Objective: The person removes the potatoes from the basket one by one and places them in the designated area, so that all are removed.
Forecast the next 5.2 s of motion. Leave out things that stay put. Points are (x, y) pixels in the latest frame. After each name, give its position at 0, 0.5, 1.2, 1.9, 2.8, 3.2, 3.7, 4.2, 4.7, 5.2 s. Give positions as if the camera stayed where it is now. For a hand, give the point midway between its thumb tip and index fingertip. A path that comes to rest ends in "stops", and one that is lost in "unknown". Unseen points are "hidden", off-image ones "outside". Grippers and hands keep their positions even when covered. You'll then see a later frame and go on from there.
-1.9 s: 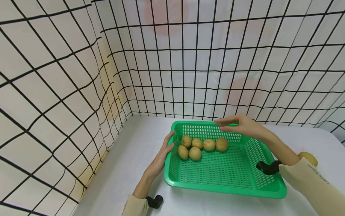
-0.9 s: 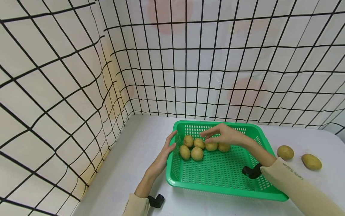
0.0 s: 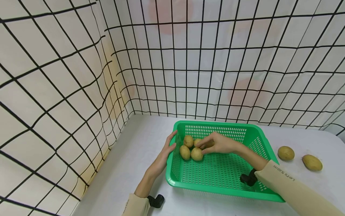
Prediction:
yellow potato: (197, 154) (197, 156) (196, 158) (196, 159) (196, 160) (197, 161) (198, 158) (200, 152) (202, 145) (206, 137)
right hand: (201, 150) (199, 153) (198, 156) (197, 158) (197, 159) (198, 161) (199, 157) (201, 151) (204, 143) (209, 136)

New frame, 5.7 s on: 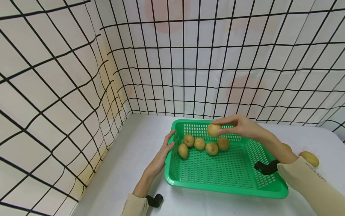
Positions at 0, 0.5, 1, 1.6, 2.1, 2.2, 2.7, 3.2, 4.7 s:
yellow potato: (214, 130) (231, 124) (247, 125) (268, 131) (279, 140) (281, 143) (288, 153) (294, 166) (295, 170)
right hand: (218, 128) (235, 122) (253, 123) (273, 129) (284, 137) (286, 140) (294, 150) (297, 160) (298, 165)

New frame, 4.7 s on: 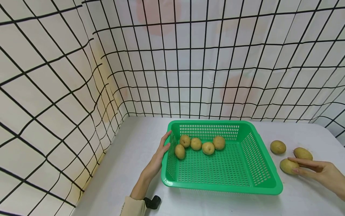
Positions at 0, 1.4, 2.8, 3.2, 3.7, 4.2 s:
right hand: (292, 161) (275, 134) (224, 122) (219, 127) (220, 133) (220, 137)

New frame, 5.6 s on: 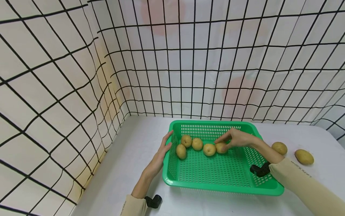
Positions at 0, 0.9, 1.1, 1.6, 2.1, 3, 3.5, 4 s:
brownish-yellow potato: (221, 147) (221, 147) (221, 147) (220, 142) (219, 139) (249, 129) (272, 138) (293, 153)
right hand: (220, 147) (219, 148) (219, 148) (219, 142) (219, 137) (250, 127) (272, 134) (292, 146)

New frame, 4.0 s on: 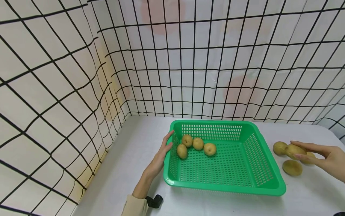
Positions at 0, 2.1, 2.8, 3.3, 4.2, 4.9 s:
brownish-yellow potato: (295, 152) (318, 179) (317, 176) stops
right hand: (294, 145) (316, 170) unknown

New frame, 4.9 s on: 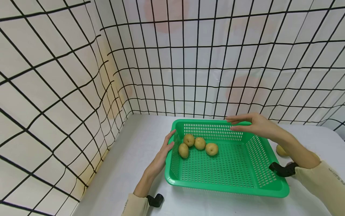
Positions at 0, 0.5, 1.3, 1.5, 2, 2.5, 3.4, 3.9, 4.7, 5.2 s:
yellow potato: (212, 149) (212, 149) (212, 149) (212, 149) (212, 149) (212, 150) (212, 149) (212, 146) (211, 139) (214, 137)
right hand: (231, 125) (218, 132) (215, 138) (215, 141) (213, 145) (211, 147) (211, 147) (212, 144) (212, 138) (216, 136)

